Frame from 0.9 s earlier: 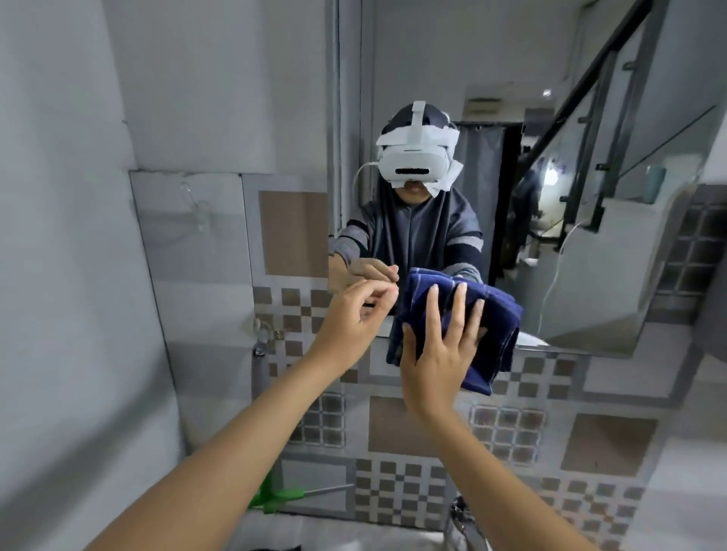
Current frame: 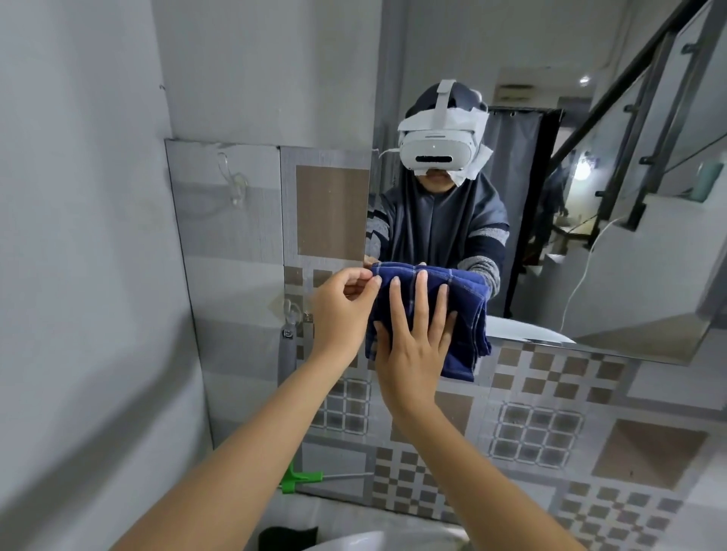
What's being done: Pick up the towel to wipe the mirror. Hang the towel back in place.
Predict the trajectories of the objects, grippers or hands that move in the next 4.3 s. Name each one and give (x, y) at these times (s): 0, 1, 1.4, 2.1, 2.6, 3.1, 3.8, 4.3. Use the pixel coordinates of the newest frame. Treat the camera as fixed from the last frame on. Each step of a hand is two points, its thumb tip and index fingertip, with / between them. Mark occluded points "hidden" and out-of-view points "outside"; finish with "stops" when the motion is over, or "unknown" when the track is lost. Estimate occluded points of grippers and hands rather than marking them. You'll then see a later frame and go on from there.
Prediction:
dark blue plaid towel: (432, 316) (366, 397) (321, 478) (258, 426) (234, 395) (221, 221) (230, 225) (221, 225)
left hand: (377, 275)/(374, 270) (367, 298)/(381, 292) (323, 365)/(339, 356) (251, 341)/(253, 344) (221, 329)/(227, 319) (175, 148)/(189, 138) (200, 167)/(208, 156) (196, 179)/(212, 170)
right hand: (386, 315)/(400, 279) (399, 344)/(383, 298) (351, 384)/(320, 366) (283, 347)/(290, 356) (284, 328)/(291, 328) (254, 147)/(250, 151) (261, 174)/(257, 183) (219, 177)/(233, 167)

